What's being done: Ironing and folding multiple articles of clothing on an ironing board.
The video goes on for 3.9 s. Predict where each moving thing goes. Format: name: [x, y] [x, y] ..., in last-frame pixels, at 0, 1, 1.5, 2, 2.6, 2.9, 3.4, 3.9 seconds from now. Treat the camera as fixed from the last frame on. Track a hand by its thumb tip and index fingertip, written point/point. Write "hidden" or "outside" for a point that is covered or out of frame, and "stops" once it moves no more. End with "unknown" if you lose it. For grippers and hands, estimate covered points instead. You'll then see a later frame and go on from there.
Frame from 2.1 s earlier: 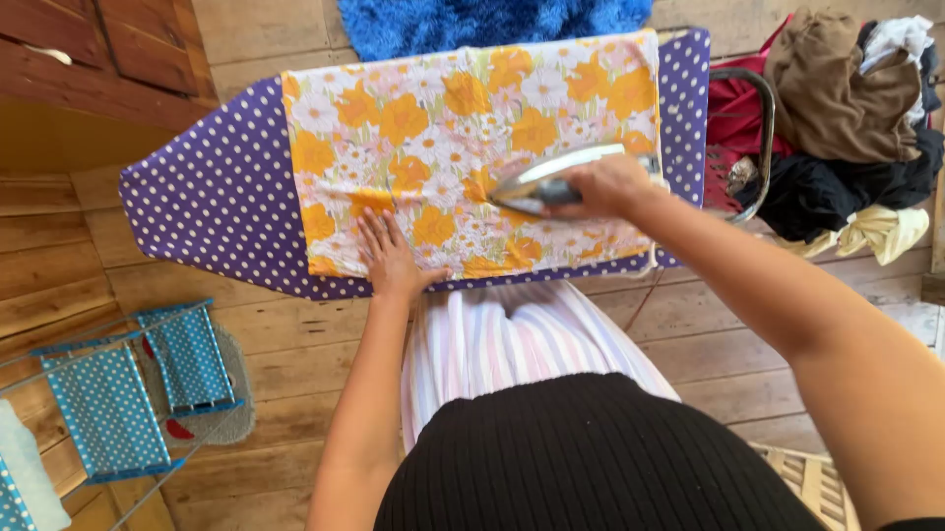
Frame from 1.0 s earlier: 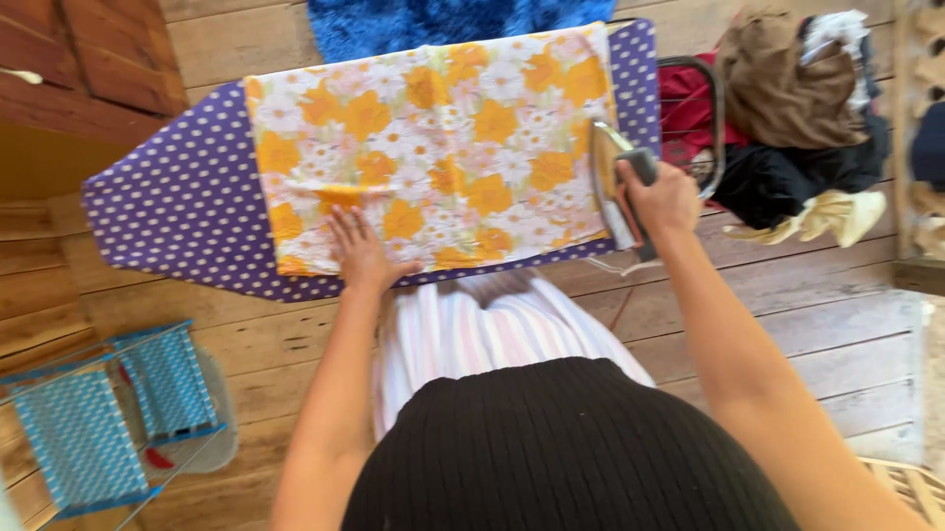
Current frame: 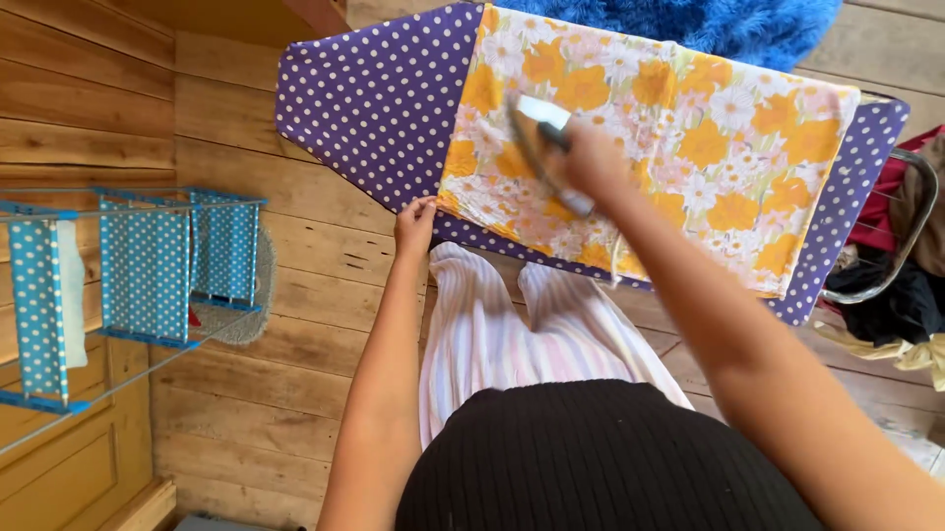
silver and gray clothes iron: [549, 150] [524, 217] [441, 204] [443, 190] [426, 155] [427, 133] [494, 60] [429, 205]
orange and white floral pillowcase: [647, 150] [611, 163] [606, 155] stops
left hand: [435, 200]/[437, 198] [433, 211]/[425, 220] [348, 181]/[352, 180] [366, 197]/[366, 155] [362, 201]/[364, 154] [359, 198]/[360, 151] [351, 201]/[365, 156] [351, 201]/[366, 159]
right hand: [547, 149]/[562, 142] [515, 210]/[543, 214] [409, 219]/[445, 214] [428, 180]/[458, 186] [436, 141]/[439, 164] [423, 105]/[447, 114] [488, 20]/[515, 31] [401, 239]/[430, 227]

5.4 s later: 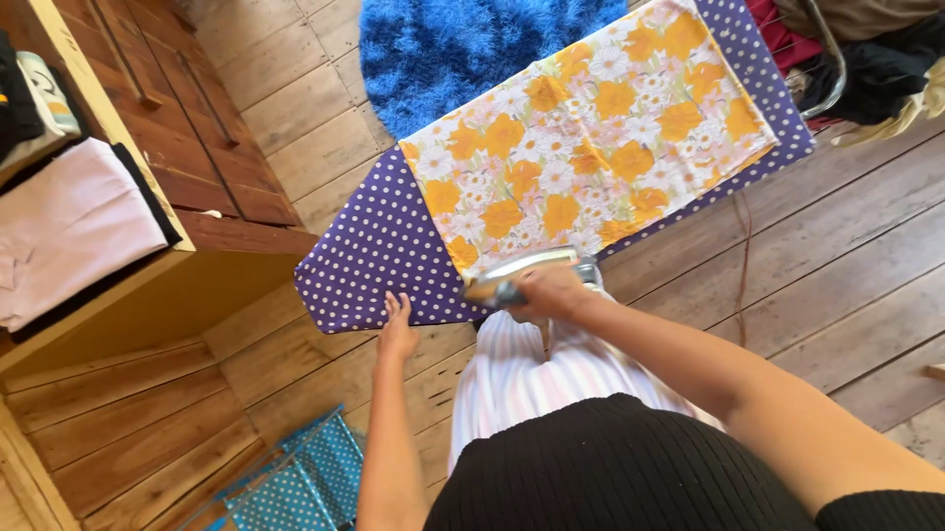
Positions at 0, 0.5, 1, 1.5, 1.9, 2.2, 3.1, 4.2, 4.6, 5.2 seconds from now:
silver and gray clothes iron: [532, 277] [650, 175] [655, 207] [628, 215] [625, 217] [650, 158] [590, 152] [721, 72] [811, 95] [805, 100]
orange and white floral pillowcase: [583, 148] [583, 148] [583, 148] [599, 146] [599, 152] [608, 154] [608, 162] [593, 166] [594, 153] [594, 161]
left hand: [410, 331]/[402, 290] [443, 295]/[422, 289] [488, 279]/[469, 286] [476, 284]/[472, 290] [491, 269]/[455, 263] [570, 261]/[511, 214] [572, 269]/[513, 224] [567, 270]/[508, 224] [619, 255]/[589, 209] [610, 224]/[606, 221]
right hand: [513, 313]/[527, 295] [642, 186]/[667, 173] [650, 242]/[651, 220] [613, 245]/[622, 224] [619, 242]/[617, 225] [639, 134]/[651, 152] [577, 128]/[596, 125] [728, 29]/[745, 35] [814, 87]/[837, 63] [715, 176]/[709, 187]

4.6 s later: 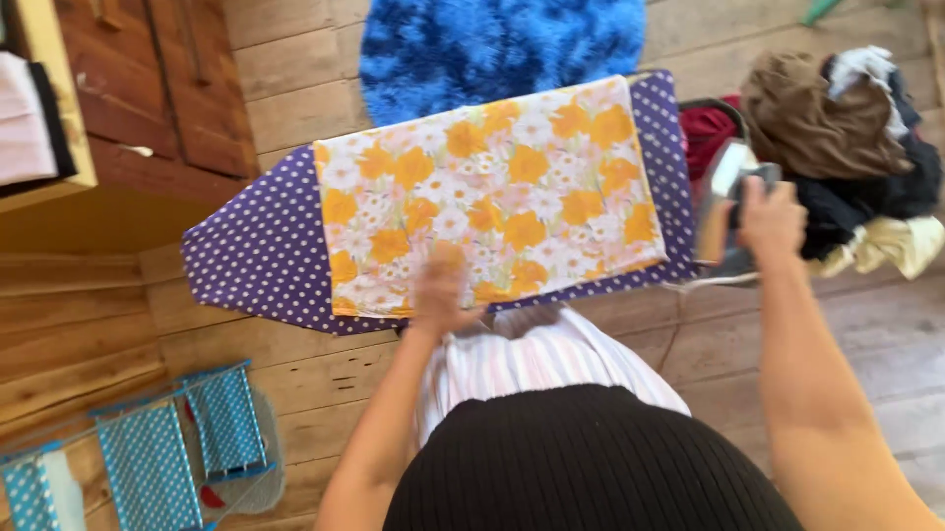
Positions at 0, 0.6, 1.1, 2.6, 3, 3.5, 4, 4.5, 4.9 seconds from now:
orange and white floral pillowcase: [490, 199] [488, 207] [476, 206] [478, 200] [479, 200] [468, 195] [498, 228] [685, 220] [367, 138]
left hand: [484, 306]/[466, 252] [491, 272]/[491, 267] [478, 267]/[476, 265] [469, 274]/[473, 267] [476, 299]/[478, 294] [475, 301]/[475, 296] [361, 225]/[396, 235] [386, 99]/[415, 91] [80, 259]/[98, 226]
right hand: [736, 203]/[769, 186] [603, 260]/[598, 268] [508, 287]/[504, 296] [490, 288]/[490, 296] [511, 301]/[508, 300] [492, 286]/[496, 296] [594, 340]/[589, 319] outside/[944, 113] [649, 34]/[628, 23]

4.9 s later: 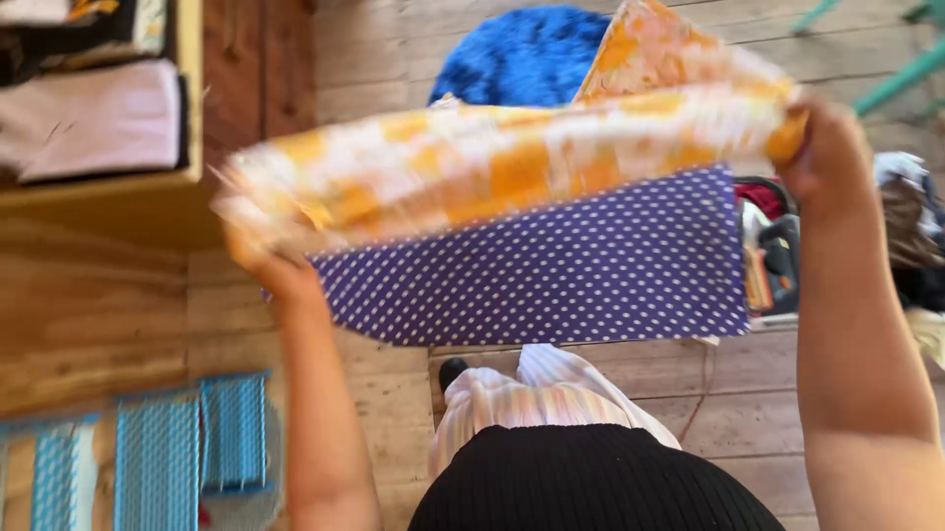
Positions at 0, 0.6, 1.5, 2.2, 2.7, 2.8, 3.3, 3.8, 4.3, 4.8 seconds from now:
orange and white floral pillowcase: [517, 162] [554, 269] [563, 268] [541, 245] [540, 276] [553, 282] [548, 262] [557, 259] [556, 256] [561, 250]
left hand: [252, 232]/[266, 207] [384, 330]/[365, 330] [456, 153]/[461, 164] [401, 138]/[399, 132] [406, 184]/[376, 161] [415, 202]/[391, 189] [384, 281]/[354, 279] [415, 337]/[410, 342] [418, 359]/[424, 360] [425, 355]/[418, 347]
right hand: [790, 104]/[767, 94] [721, 277]/[728, 282] [685, 159]/[689, 161] [686, 117]/[689, 117] [729, 182]/[739, 179] [724, 249]/[746, 241] [708, 316]/[716, 317] [705, 320]/[721, 321] [710, 336]/[715, 340] [701, 328]/[723, 335]

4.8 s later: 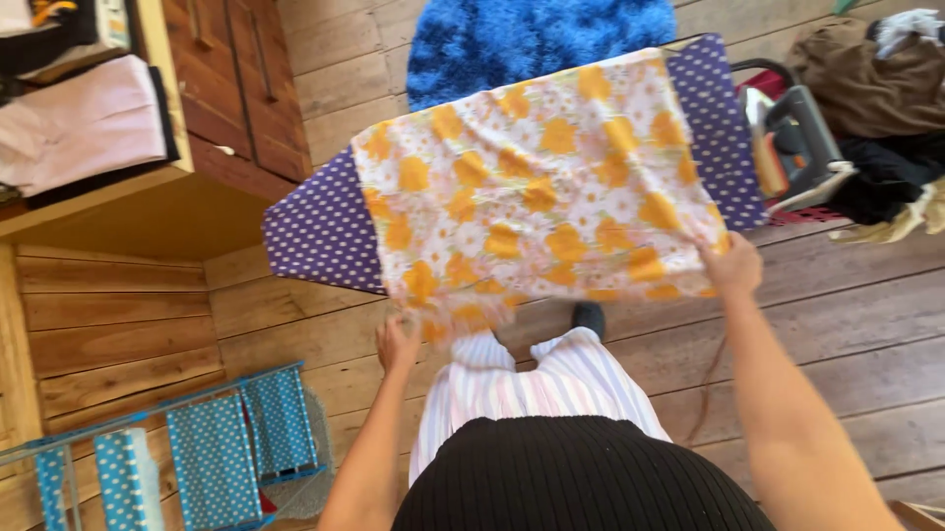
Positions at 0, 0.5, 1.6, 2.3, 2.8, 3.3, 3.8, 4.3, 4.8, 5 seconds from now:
orange and white floral pillowcase: [539, 192] [499, 186] [528, 186] [525, 186] [510, 215] [539, 185] [538, 195] [550, 225] [570, 213] [564, 212]
left hand: [421, 318]/[413, 312] [655, 220]/[634, 196] [655, 209]/[650, 208] [616, 282]/[613, 273] [543, 333]/[540, 324] [415, 292]/[388, 290] [384, 279]/[364, 280] [382, 179]/[382, 186] [346, 184]/[331, 173] [361, 321]/[350, 321]
right hand: [690, 240]/[714, 244] [653, 240]/[662, 230] [695, 161]/[710, 153] [662, 277]/[669, 272] [690, 310]/[690, 304] [672, 218]/[700, 208] [696, 200]/[723, 182] [650, 119]/[673, 98] [719, 116]/[741, 101] [779, 197]/[785, 197]

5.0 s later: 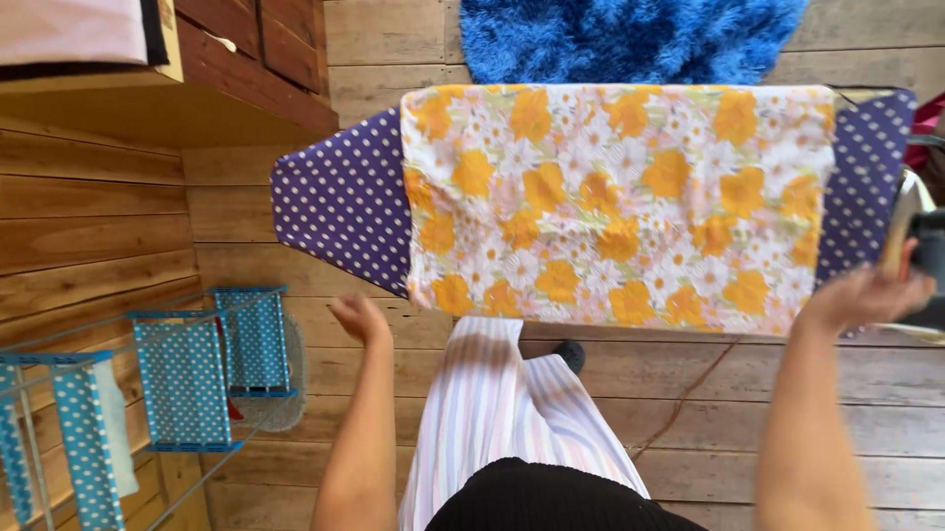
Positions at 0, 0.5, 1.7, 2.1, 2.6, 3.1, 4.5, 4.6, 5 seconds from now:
orange and white floral pillowcase: [616, 207] [611, 190] [589, 177] [594, 189] [613, 196] [605, 196] [596, 219] [593, 221] [598, 232]
left hand: [361, 287]/[348, 283] [454, 305]/[443, 292] [377, 197]/[396, 197] [381, 180]/[402, 178] [418, 276]/[406, 270] [421, 133]/[395, 110] [403, 224]/[403, 215] [411, 244]/[412, 238] [401, 265]/[403, 259]
right hand: [880, 270]/[887, 272] [757, 325]/[766, 302] [798, 219]/[792, 216] [799, 213]/[791, 206] [751, 242]/[774, 222] [782, 193]/[812, 158] [801, 227]/[811, 207] [775, 253]/[780, 235] [763, 292]/[769, 288]

